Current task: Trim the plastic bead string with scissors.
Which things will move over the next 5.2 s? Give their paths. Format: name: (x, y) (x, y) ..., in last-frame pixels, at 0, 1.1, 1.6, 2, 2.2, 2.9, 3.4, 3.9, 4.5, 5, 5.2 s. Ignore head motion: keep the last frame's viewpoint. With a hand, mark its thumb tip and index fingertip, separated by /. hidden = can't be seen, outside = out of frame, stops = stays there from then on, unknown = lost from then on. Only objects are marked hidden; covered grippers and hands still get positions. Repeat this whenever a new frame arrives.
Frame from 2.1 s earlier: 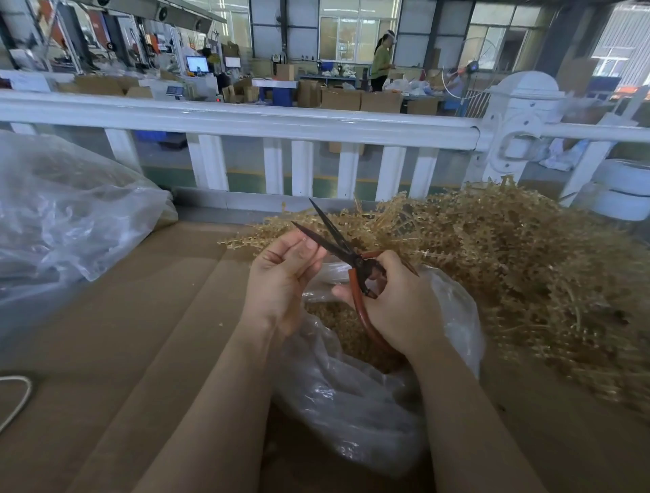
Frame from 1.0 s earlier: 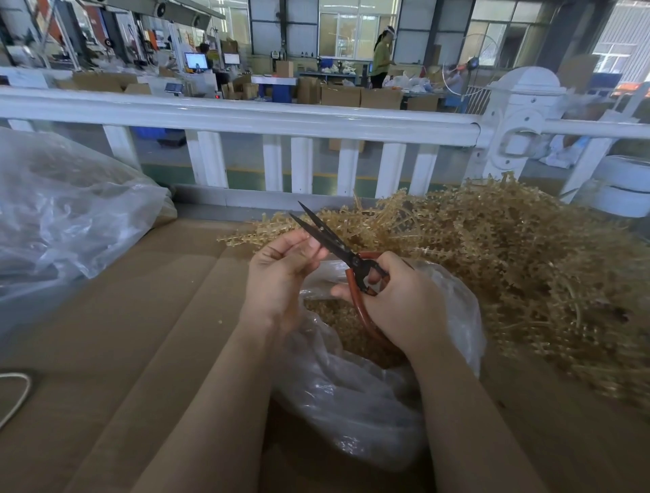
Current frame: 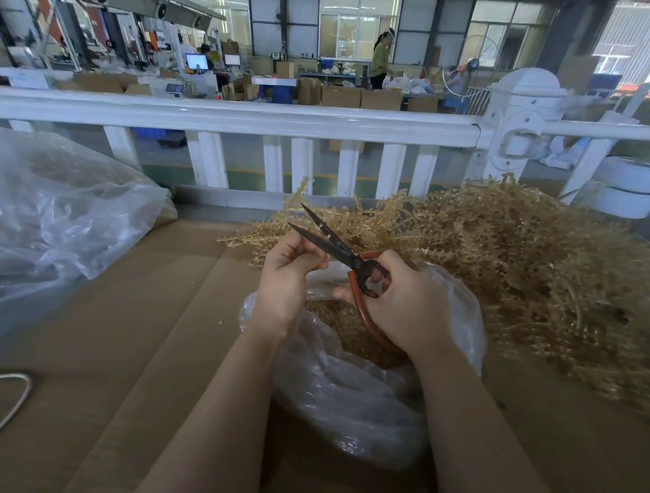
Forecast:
golden plastic bead sprig: (303, 224) (292, 224) (292, 221) (292, 221) (292, 220) (292, 223) (304, 221) (336, 239) (323, 246) stops
left hand: (313, 258)/(324, 253) (314, 243)/(320, 245) (320, 244)/(328, 246) (317, 245)/(323, 247) (318, 245)/(324, 249) (321, 245)/(324, 249) (325, 250)/(329, 255) (336, 253)/(339, 255) (314, 249)/(317, 254) (323, 247)/(323, 258) (321, 248)/(325, 248)
right hand: (334, 290)/(371, 280) (335, 292)/(369, 289) (336, 290)/(375, 283) (336, 291)/(379, 289) (337, 290)/(371, 279) (339, 287)/(373, 283) (340, 276)/(367, 281) (343, 277)/(349, 282) (337, 284)/(364, 270) (335, 284)/(367, 277) (337, 283)/(367, 278)

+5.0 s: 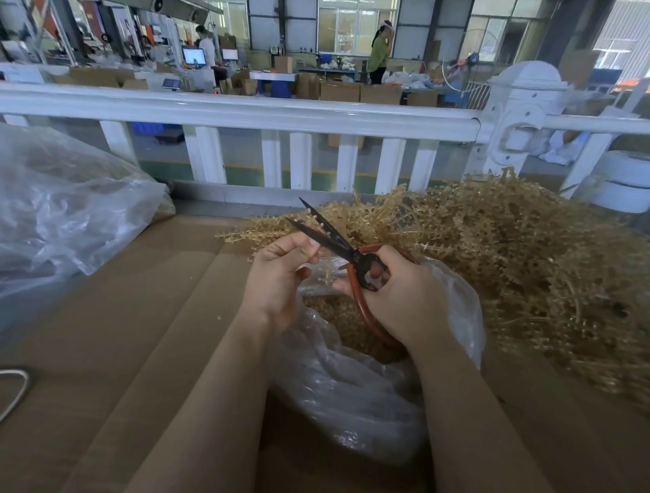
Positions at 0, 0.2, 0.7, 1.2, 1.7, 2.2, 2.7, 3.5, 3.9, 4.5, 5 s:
red-handled scissors: (359, 259) (359, 260) (360, 260) (360, 262) (361, 259) (359, 262) (359, 261) (358, 258) (371, 244) (383, 232) (378, 235)
golden plastic bead sprig: (323, 242) (323, 243) (324, 241) (323, 240) (326, 242) (323, 241) (325, 243) (321, 241) (318, 241) (353, 253) (345, 248)
left hand: (321, 242)/(322, 253) (319, 243)/(324, 244) (320, 242)/(319, 252) (311, 234)/(318, 236) (318, 239)/(323, 245) (309, 234)/(317, 239) (314, 238)/(320, 241) (313, 237)/(321, 236) (311, 232)/(314, 230) (352, 261)/(355, 265) (360, 290)/(359, 278)
right hand: (334, 280)/(366, 273) (336, 278)/(366, 273) (336, 276)/(364, 270) (336, 279)/(361, 269) (336, 279)/(361, 273) (332, 284)/(357, 275) (329, 286)/(358, 282) (330, 282)/(357, 281) (344, 264)/(353, 267) (350, 260)/(365, 254) (350, 263)/(358, 252)

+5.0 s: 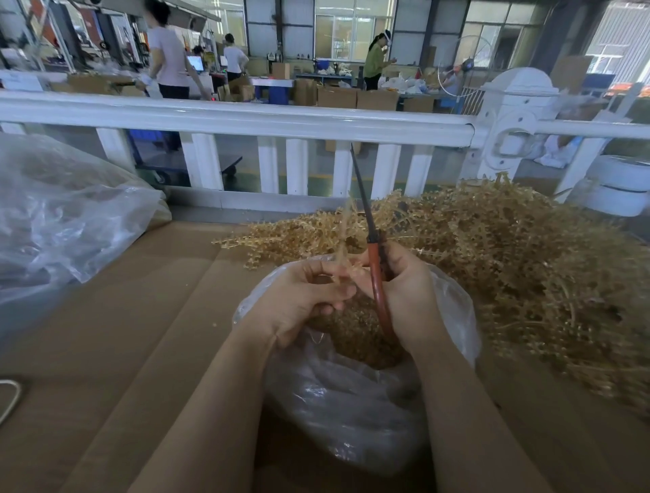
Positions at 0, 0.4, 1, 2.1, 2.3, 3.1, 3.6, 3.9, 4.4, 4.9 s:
red-handled scissors: (374, 241) (396, 232) (392, 233) (380, 237) (373, 241) (348, 265) (348, 266) (349, 263) (348, 266) (351, 261)
golden plastic bead sprig: (341, 254) (313, 250) (321, 248) (321, 241) (302, 233) (286, 225) (284, 224) (290, 223) (291, 223) (301, 226)
left hand: (356, 296)/(355, 283) (334, 261)/(331, 250) (278, 218)/(332, 243) (342, 265)/(334, 255) (325, 252)/(313, 249) (316, 246)/(311, 245) (315, 243)/(309, 236) (320, 246)/(317, 240) (307, 236)/(309, 238) (319, 237)/(323, 236)
right hand: (346, 268)/(354, 258) (360, 254)/(374, 252) (357, 265)/(369, 260) (346, 261)/(359, 257) (345, 261)/(362, 261) (322, 289)/(349, 274) (321, 289)/(344, 274) (322, 287)/(351, 279) (321, 290)/(345, 278) (325, 286)/(354, 279)

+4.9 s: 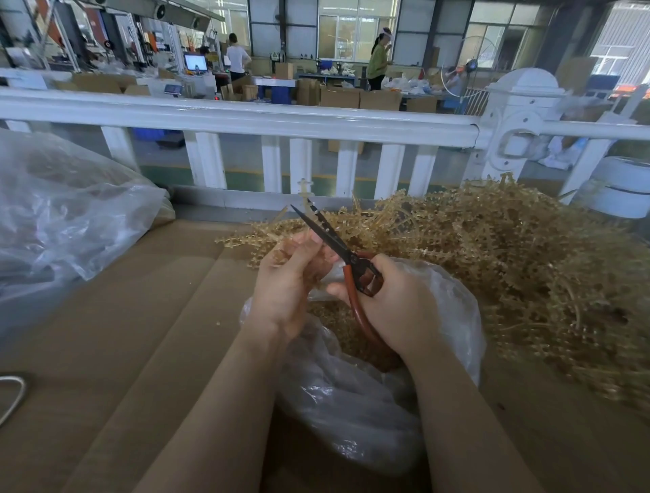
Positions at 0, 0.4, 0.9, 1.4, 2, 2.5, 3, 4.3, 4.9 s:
red-handled scissors: (354, 261) (355, 261) (367, 246) (379, 239) (369, 244) (353, 264) stops
golden plastic bead sprig: (305, 226) (307, 228) (327, 243) (344, 247) (331, 258) (316, 251) (319, 248) stops
left hand: (322, 237)/(326, 236) (324, 240)/(329, 237) (341, 247)/(339, 249) (334, 252)/(326, 230) (330, 246)/(332, 254) (315, 245)/(327, 242) (325, 248)/(328, 254) (321, 243)/(331, 246) (312, 248)/(323, 241)
right hand: (328, 286)/(357, 280) (326, 287)/(358, 285) (344, 261)/(350, 275) (357, 266)/(359, 268) (344, 262)/(360, 270) (326, 288)/(360, 274) stops

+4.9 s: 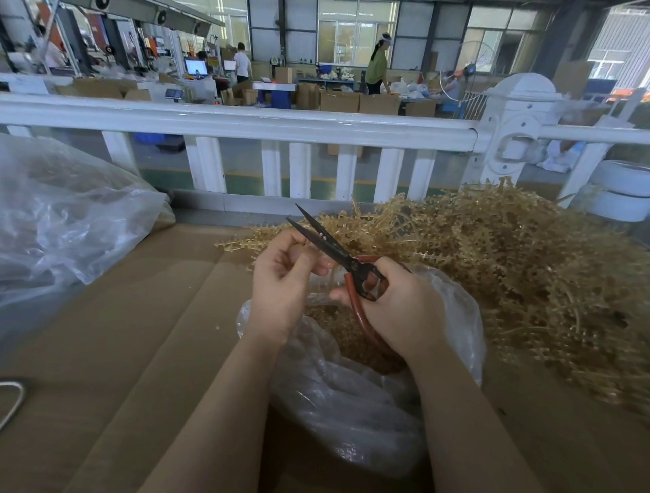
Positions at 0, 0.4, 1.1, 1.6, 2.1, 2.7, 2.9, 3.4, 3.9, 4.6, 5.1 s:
red-handled scissors: (355, 267) (356, 268) (371, 253) (377, 246) (421, 236) (409, 239) (402, 237) (385, 236) (349, 271) stops
golden plastic bead sprig: (322, 249) (322, 252) (322, 261) (349, 256) (379, 247) (363, 255) (343, 249) (319, 245) (275, 225) (284, 228) (285, 232)
left hand: (312, 251)/(322, 245) (315, 255)/(327, 248) (303, 242)/(312, 242) (327, 242)/(321, 234) (370, 284)/(371, 276) (372, 283)/(372, 288) (354, 267)/(351, 274) (334, 257)/(333, 253) (296, 245)/(296, 243) (305, 254)/(308, 252) (303, 253)/(310, 257)
right hand: (330, 290)/(354, 278) (332, 291)/(353, 274) (341, 272)/(365, 280) (351, 271)/(354, 275) (387, 249)/(376, 260) (374, 254)/(379, 258) (370, 253)/(369, 255) (348, 263)/(364, 259) (324, 299)/(347, 279) (320, 301)/(341, 271) (324, 300)/(350, 279)

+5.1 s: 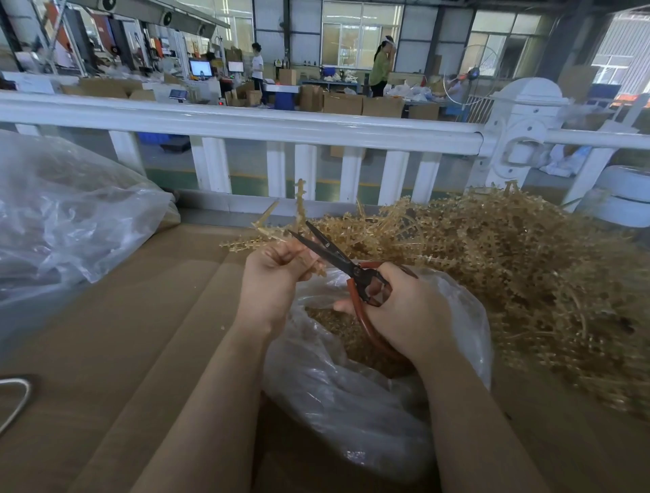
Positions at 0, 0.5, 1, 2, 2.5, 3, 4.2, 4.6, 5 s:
golden plastic bead sprig: (292, 233) (297, 234) (295, 238) (296, 239) (297, 238) (306, 241) (313, 236) stops

